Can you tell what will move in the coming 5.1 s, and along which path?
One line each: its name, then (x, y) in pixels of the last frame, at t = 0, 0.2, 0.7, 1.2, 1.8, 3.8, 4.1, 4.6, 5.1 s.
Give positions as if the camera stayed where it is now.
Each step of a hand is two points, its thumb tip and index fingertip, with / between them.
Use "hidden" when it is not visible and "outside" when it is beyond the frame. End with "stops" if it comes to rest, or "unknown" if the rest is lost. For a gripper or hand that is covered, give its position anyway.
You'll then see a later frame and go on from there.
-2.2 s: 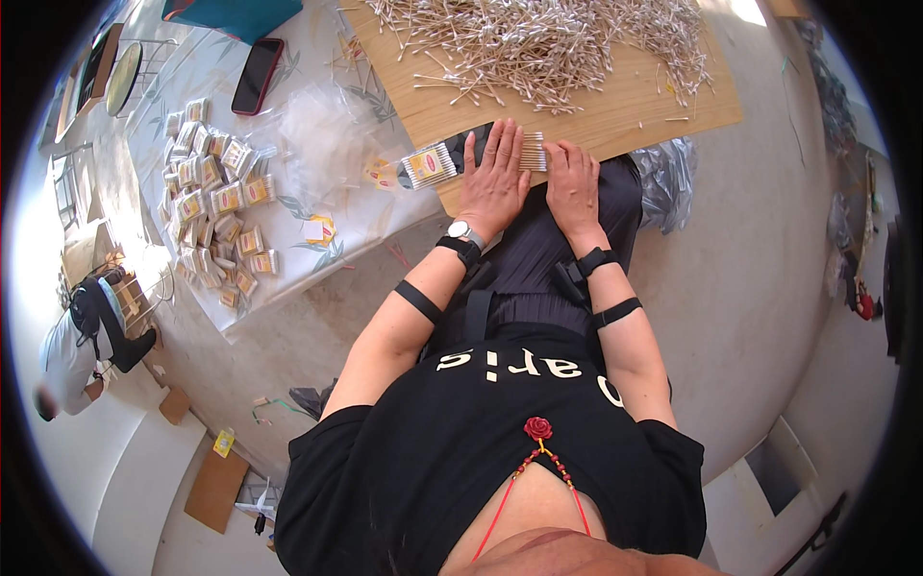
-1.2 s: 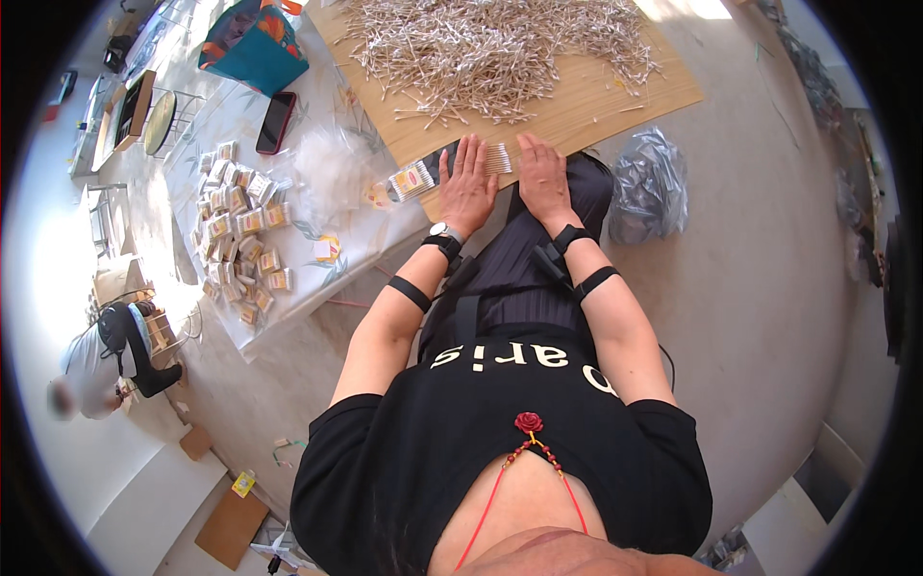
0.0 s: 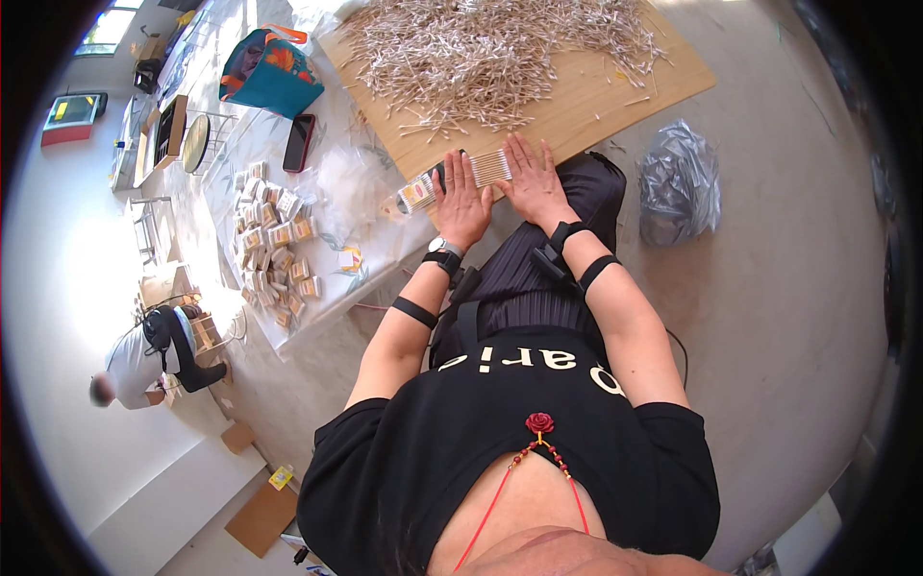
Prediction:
row of cotton swabs: (487, 168) (487, 168) (484, 168) (485, 169) (487, 169) (449, 181) stops
right hand: (496, 181)/(506, 142) (498, 180)/(509, 141) (479, 187)/(488, 149) (480, 192)/(490, 152) (475, 195)/(495, 154) (449, 205)/(443, 169) stops

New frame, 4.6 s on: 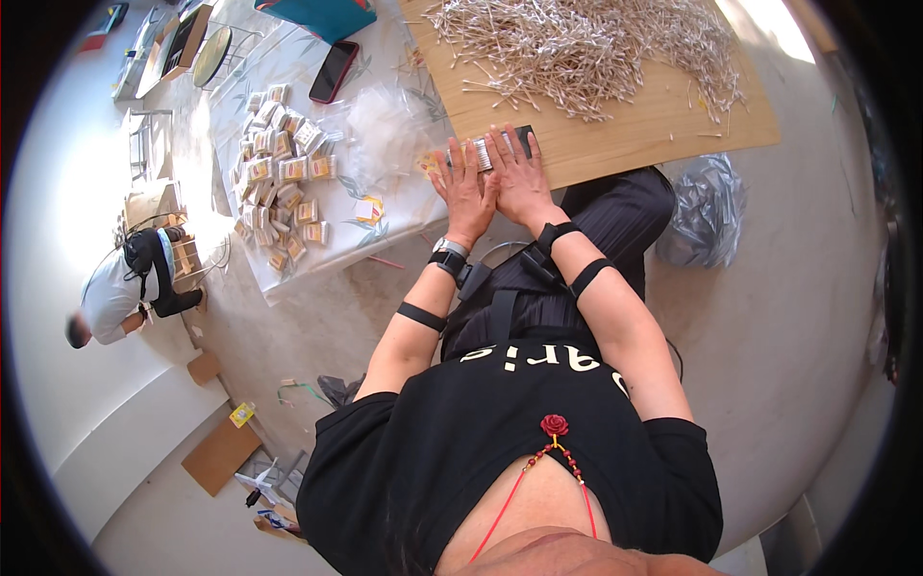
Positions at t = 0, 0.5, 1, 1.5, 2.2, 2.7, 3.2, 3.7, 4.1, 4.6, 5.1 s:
row of cotton swabs: (493, 151) (494, 152) (488, 152) (486, 155) (481, 158) (476, 157) (472, 157) (468, 156) (469, 154) hidden hidden
right hand: (488, 175)/(487, 136) (492, 178)/(492, 134) (484, 181)/(483, 136) (493, 181)/(501, 131) (488, 178)/(489, 136) (485, 176)/(489, 137) (490, 175)/(486, 137) (479, 172)/(487, 137) (480, 171)/(487, 134) (518, 149)/(526, 122) (560, 139)/(562, 132)

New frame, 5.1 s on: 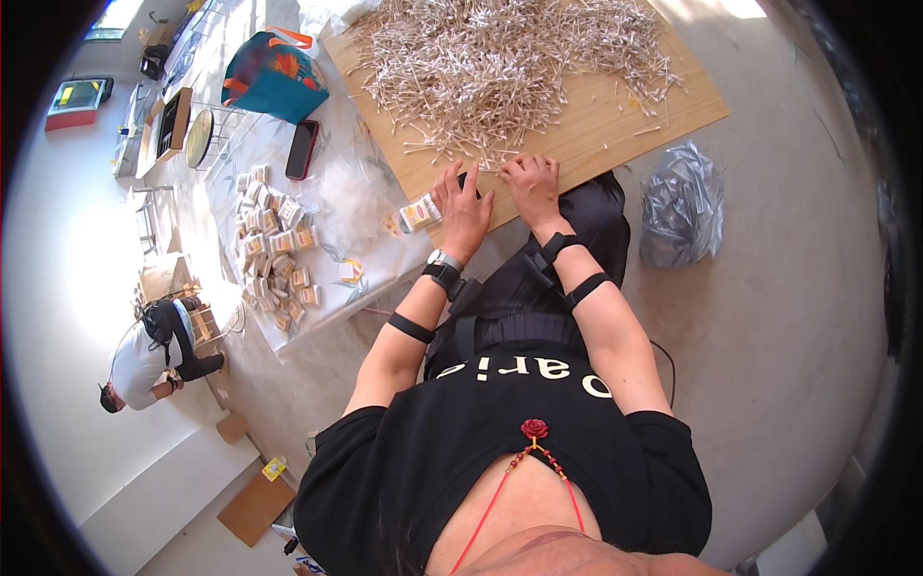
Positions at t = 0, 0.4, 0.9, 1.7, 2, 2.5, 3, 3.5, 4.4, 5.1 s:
left hand: (490, 197)/(475, 165) (485, 180)/(482, 174) (485, 200)/(482, 190) (490, 211)/(486, 206) (490, 212)/(486, 208) (493, 168)/(488, 166) (450, 159)/(446, 161) (479, 182)/(478, 179) (485, 170)/(479, 164) (482, 171)/(479, 160)
right hand: (502, 175)/(503, 169) (507, 172)/(508, 168) (516, 167)/(520, 162) (514, 188)/(516, 181) (502, 195)/(503, 187) (502, 180)/(504, 174) stops

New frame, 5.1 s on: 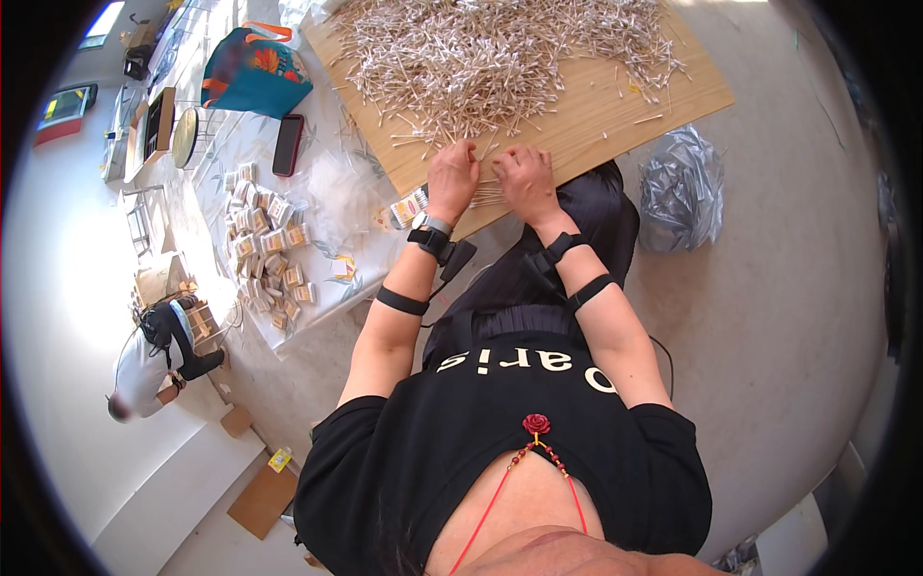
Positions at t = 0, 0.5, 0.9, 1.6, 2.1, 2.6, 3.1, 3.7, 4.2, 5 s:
left hand: (475, 161)/(472, 150) (474, 181)/(472, 170) (466, 160)/(461, 157) (466, 168)/(458, 169) (449, 160)/(441, 160) (463, 170)/(458, 167) (504, 208)/(478, 163) (507, 223)/(490, 178) (483, 194)/(484, 181) (488, 190)/(486, 180)
right hand: (498, 169)/(497, 163) (507, 159)/(498, 150) (498, 161)/(499, 155) (491, 169)/(491, 161) (492, 166)/(493, 160) (498, 159)/(500, 153) (508, 158)/(510, 153) (509, 183)/(512, 177) (504, 181)/(506, 175) (506, 174)/(508, 168)

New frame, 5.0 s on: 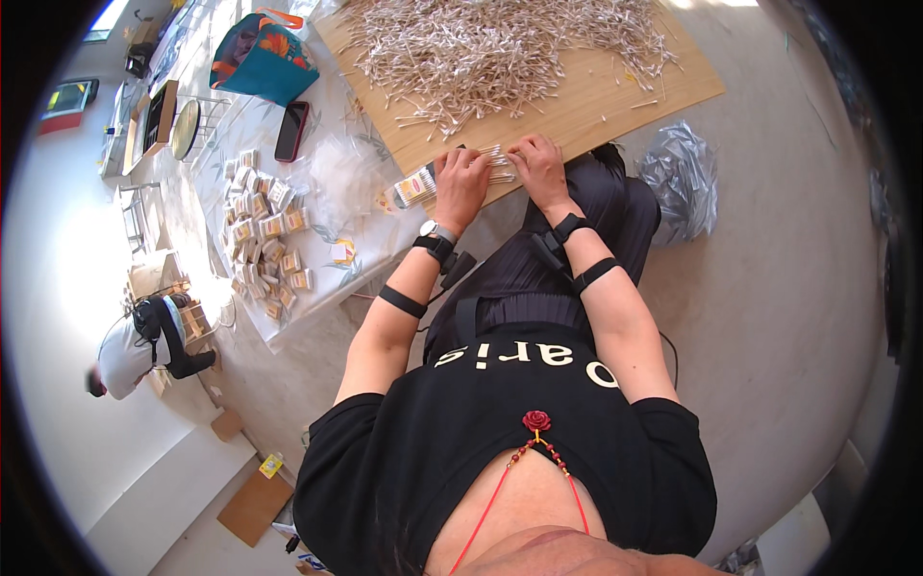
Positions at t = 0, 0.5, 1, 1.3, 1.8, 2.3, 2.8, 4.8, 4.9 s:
right hand: (509, 156)/(512, 151) (514, 153)/(516, 148) (517, 169)/(518, 163) (520, 168)/(519, 160) (517, 161)/(517, 142) (502, 168)/(506, 138) (502, 169)/(513, 135) (495, 173)/(505, 137) (495, 173)/(507, 137)

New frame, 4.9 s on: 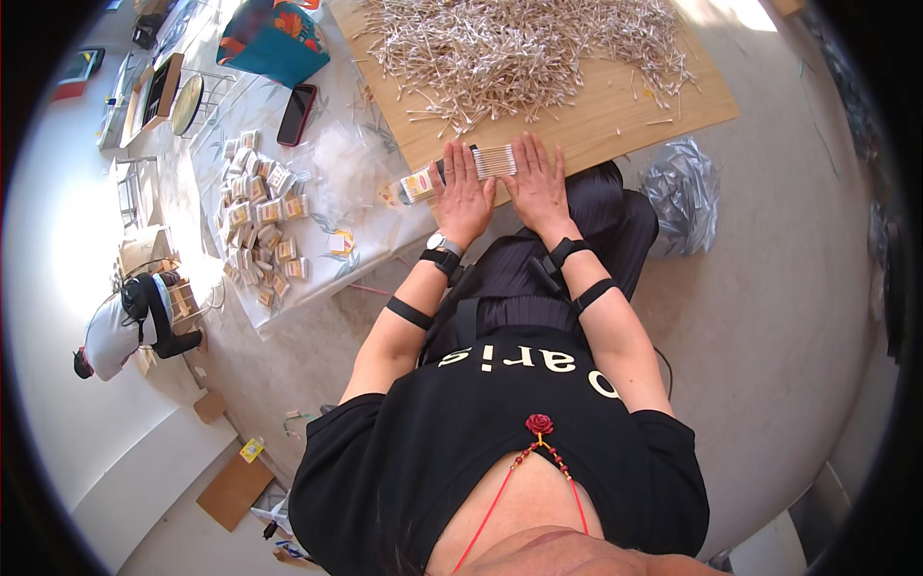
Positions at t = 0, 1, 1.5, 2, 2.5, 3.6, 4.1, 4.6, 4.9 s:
row of cotton swabs: (493, 161) (489, 165) (489, 164) (500, 161) (470, 166) (449, 171) (449, 171) (441, 173) (441, 176)
left hand: (494, 179)/(464, 146) (494, 180)/(481, 145) (496, 176)/(482, 145) (469, 186)/(442, 152) (447, 197)/(416, 171) (452, 194)/(420, 166) (445, 189)/(425, 166) stops
right hand: (503, 176)/(518, 140) (485, 184)/(492, 144) (483, 186)/(493, 147) (481, 188)/(496, 147) (460, 192)/(467, 150) (451, 199)/(442, 163) (445, 201)/(445, 160) (443, 203)/(434, 163) (449, 193)/(456, 149)

